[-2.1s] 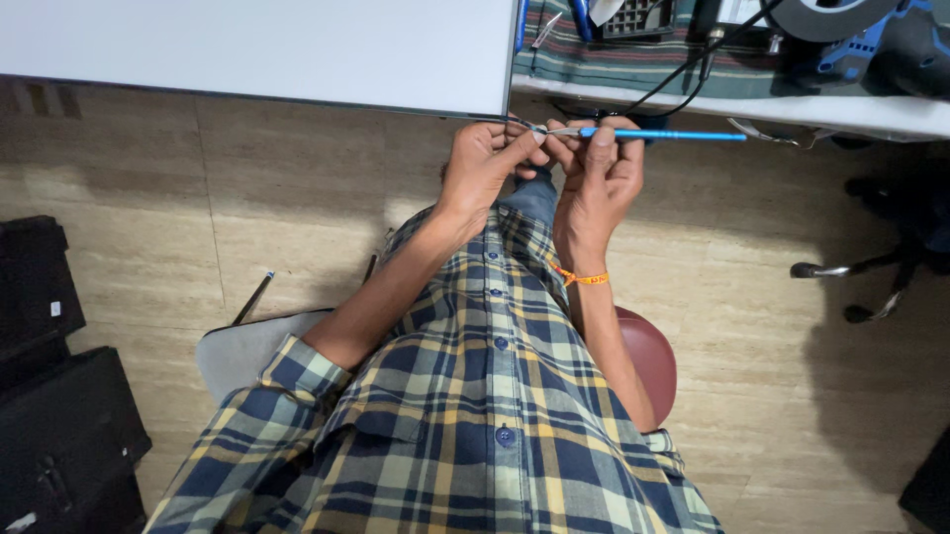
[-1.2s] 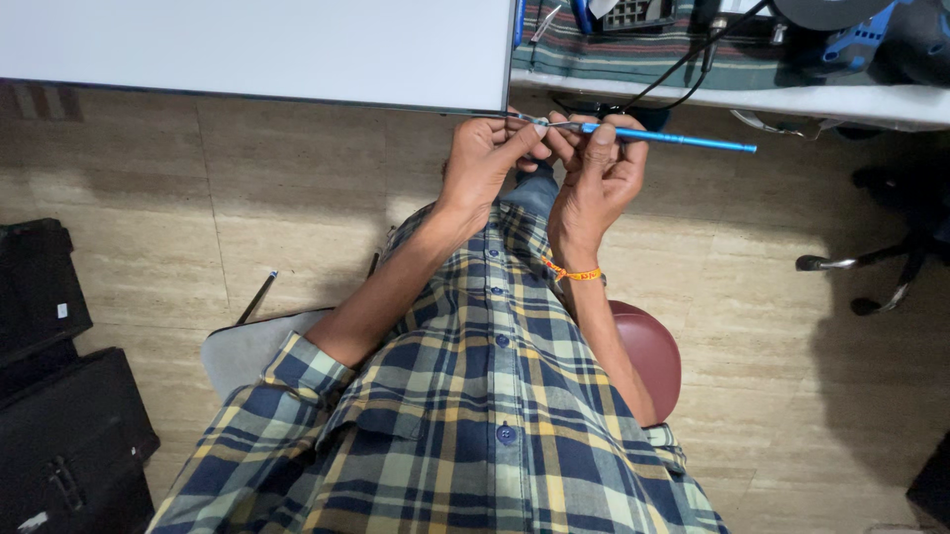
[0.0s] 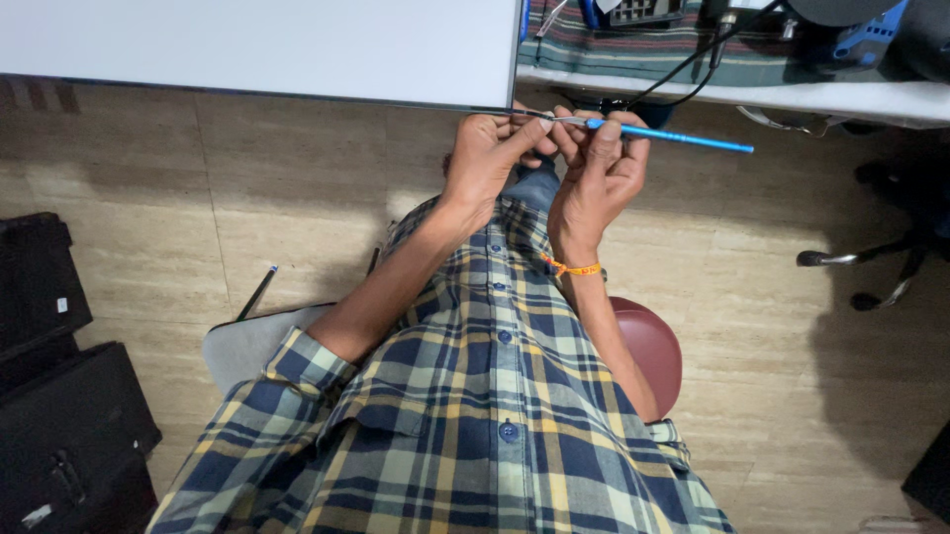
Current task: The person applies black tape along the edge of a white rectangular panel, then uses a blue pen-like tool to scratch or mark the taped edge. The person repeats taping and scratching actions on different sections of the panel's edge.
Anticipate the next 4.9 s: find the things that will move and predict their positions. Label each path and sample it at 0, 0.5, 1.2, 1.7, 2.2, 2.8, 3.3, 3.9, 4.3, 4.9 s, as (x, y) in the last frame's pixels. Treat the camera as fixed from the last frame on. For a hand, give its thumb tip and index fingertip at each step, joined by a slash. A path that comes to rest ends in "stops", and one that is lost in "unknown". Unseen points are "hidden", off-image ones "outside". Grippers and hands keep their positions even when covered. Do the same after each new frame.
blue pen-like craft knife: (655, 133) (621, 112) (645, 122) (649, 124) (650, 114) (649, 101) (623, 169) (591, 155) (586, 148) (586, 149)
right hand: (612, 127)/(609, 114) (606, 112)/(590, 106) (617, 118)/(607, 109) (619, 121)/(609, 112) (615, 115)/(605, 104) (603, 101)/(600, 91) (594, 132)/(600, 125) (561, 126)/(571, 119) stops

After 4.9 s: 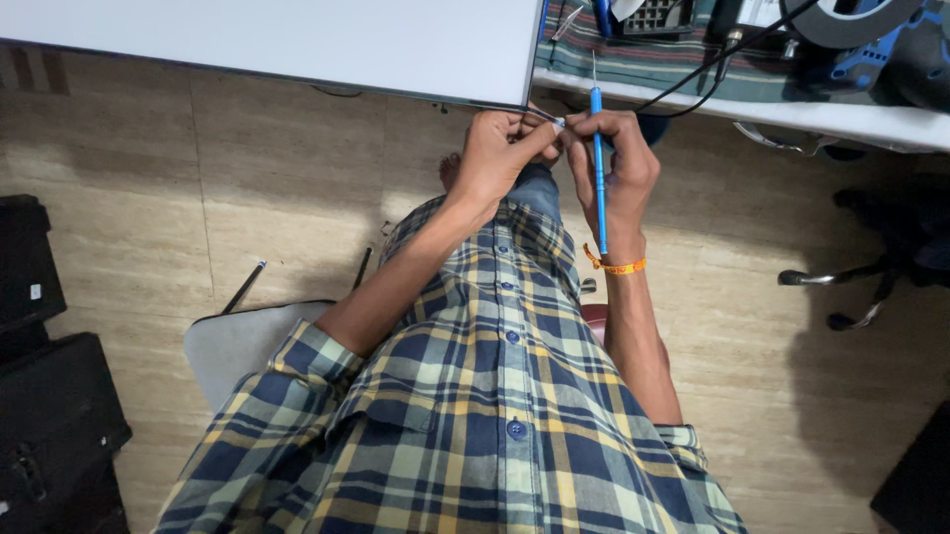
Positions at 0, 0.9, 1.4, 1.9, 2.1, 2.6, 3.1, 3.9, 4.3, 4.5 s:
blue pen-like craft knife: (598, 157) (596, 146) (582, 114) (537, 112) (530, 111) (533, 134) (486, 249) (469, 245) (487, 264) (498, 266)
left hand: (555, 125)/(559, 134) (554, 127)/(559, 138) (528, 123)/(552, 118) (490, 144)/(517, 153) (476, 163)/(473, 162) (491, 122)/(494, 106) (467, 122)/(486, 106) (465, 136)/(477, 119) (506, 146)/(510, 116) (518, 156)/(524, 124)
right hand: (573, 132)/(587, 127) (575, 116)/(583, 113) (563, 85)/(570, 76) (513, 80)/(519, 75) (502, 87)/(510, 80) (515, 103)/(520, 96) (490, 214)/(507, 193) (462, 194)/(481, 187) (486, 214)/(501, 210) (497, 214)/(513, 214)

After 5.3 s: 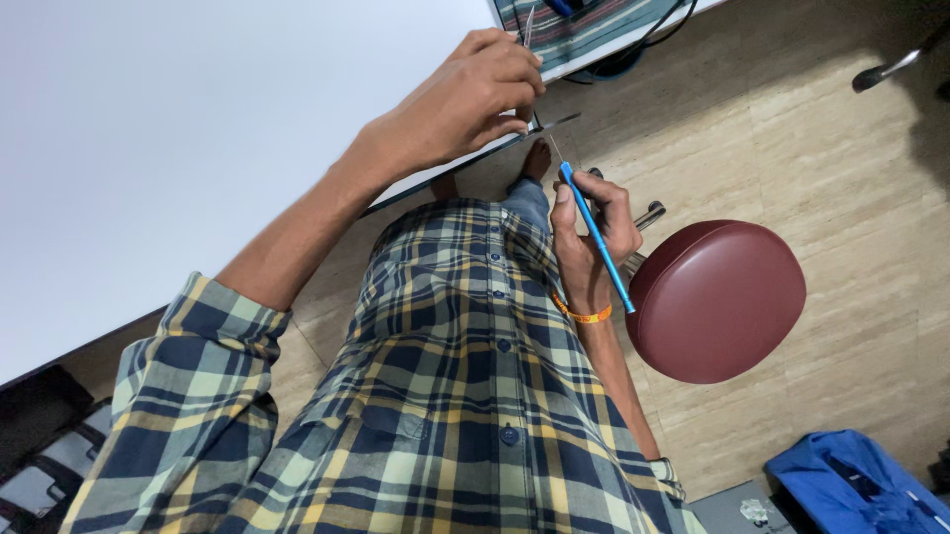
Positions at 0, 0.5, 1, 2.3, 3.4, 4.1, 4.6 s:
blue pen-like craft knife: (594, 227) (577, 223) (563, 229) (616, 249) (526, 252) (389, 296) (195, 336)
left hand: (524, 134)/(520, 116) (529, 143)/(542, 107) (523, 141)/(535, 123) (537, 151)/(528, 139) (418, 202)/(422, 239) (359, 279)/(358, 287) (164, 345)/(213, 353)
right hand: (564, 189)/(579, 177) (552, 184)/(566, 176) (544, 192)/(554, 183) (589, 204)/(595, 210) (487, 212)/(477, 199) (357, 280)/(341, 286) (153, 319)/(143, 324)

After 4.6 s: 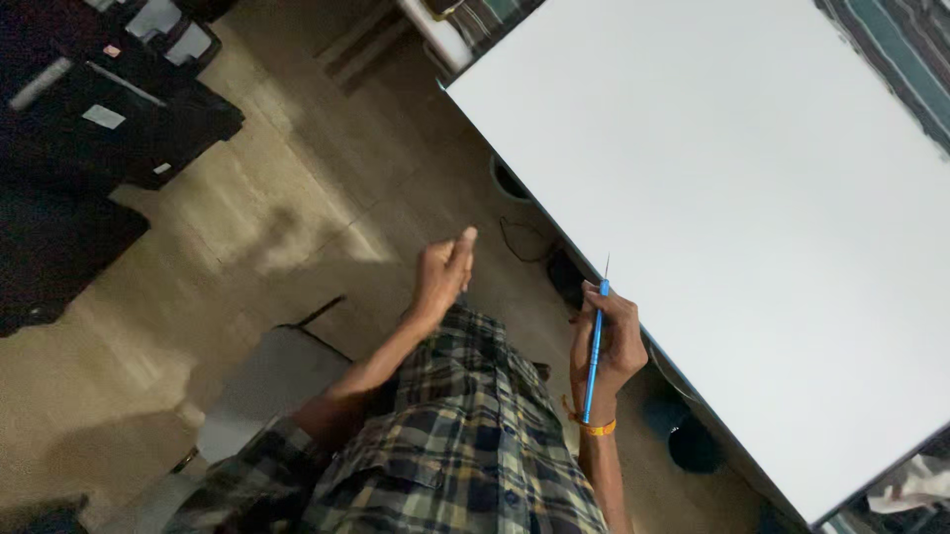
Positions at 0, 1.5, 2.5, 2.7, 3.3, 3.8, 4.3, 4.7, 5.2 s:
blue pen-like craft knife: (595, 343) (393, 164) (386, 163) (378, 190) (398, 195) (397, 188) (403, 198) (399, 190) (397, 192)
left hand: (472, 236)/(463, 274) (430, 129)/(445, 144) (435, 133)/(446, 149) (433, 135)/(443, 148) (427, 136)/(434, 145) stops
right hand: (592, 297)/(594, 294) (416, 145)/(419, 136) (410, 145)/(426, 140) (395, 163)/(420, 161) (415, 156)/(422, 161) (412, 147)/(420, 153) (417, 164)/(425, 170) (413, 152)/(420, 159) (412, 157)/(419, 165)

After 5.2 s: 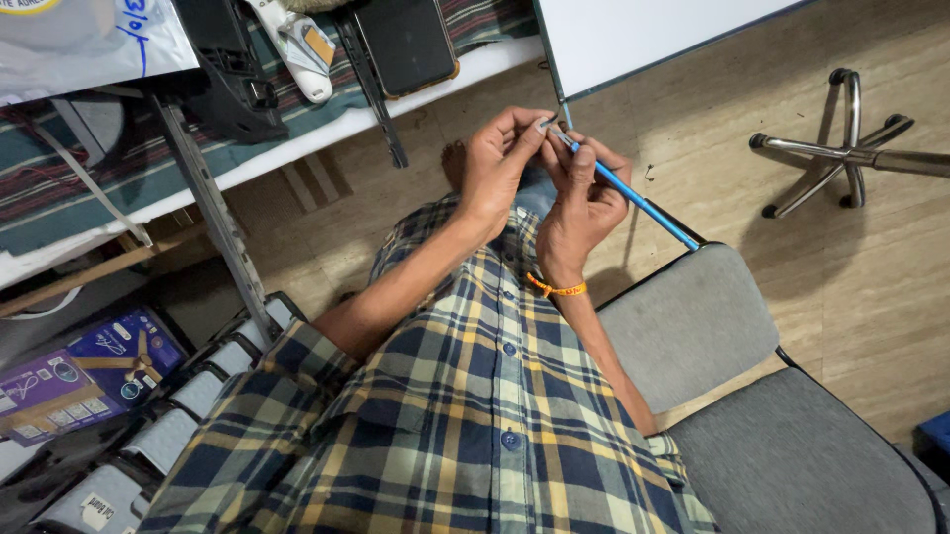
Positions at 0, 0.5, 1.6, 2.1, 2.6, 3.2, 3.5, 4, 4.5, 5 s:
blue pen-like craft knife: (623, 187) (619, 186) (609, 178) (614, 183) (589, 212) (533, 192) (567, 207) (608, 183) (602, 183) (590, 158)
left hand: (540, 126)/(551, 119) (536, 124)/(547, 118) (531, 128)/(542, 122) (527, 126)/(538, 124) (521, 121)/(532, 115) (522, 120)/(535, 115) (519, 120)/(531, 114) (519, 123)/(530, 121) (516, 125)/(526, 121) (510, 125)/(522, 121)
right hand: (588, 153)/(587, 146) (578, 148)/(576, 144) (582, 148)/(574, 142) (588, 153)/(580, 147) (568, 162)/(565, 142) (531, 156)/(526, 142) (553, 153)/(556, 132) (561, 150)/(565, 139) (551, 146)/(554, 138) (560, 139)/(551, 131)

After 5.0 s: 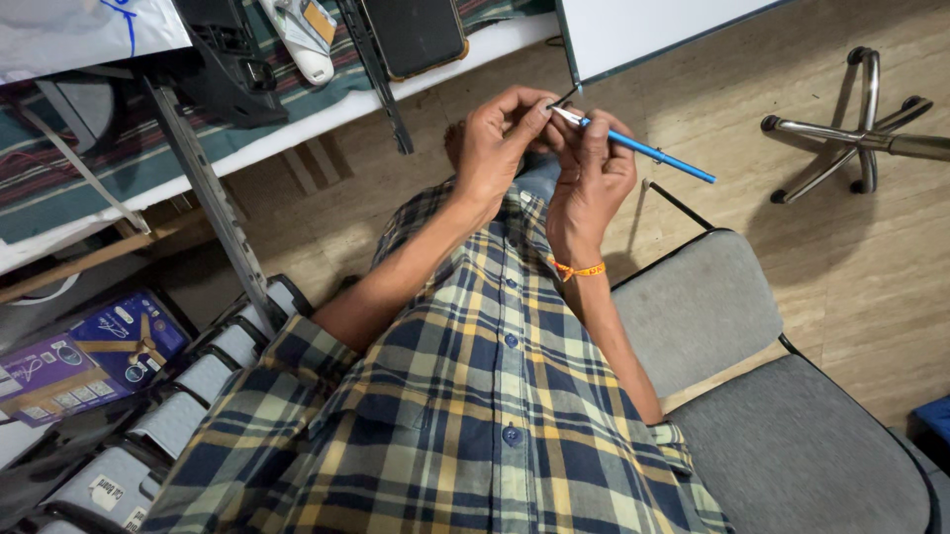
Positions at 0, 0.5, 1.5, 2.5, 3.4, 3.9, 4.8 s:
blue pen-like craft knife: (634, 144) (619, 131) (628, 148) (604, 133) (619, 147) (603, 147) (607, 146)
right hand: (602, 123)/(591, 114) (604, 118)/(585, 112) (596, 127)/(587, 116) (590, 120)/(571, 111) (588, 126)/(580, 115) stops

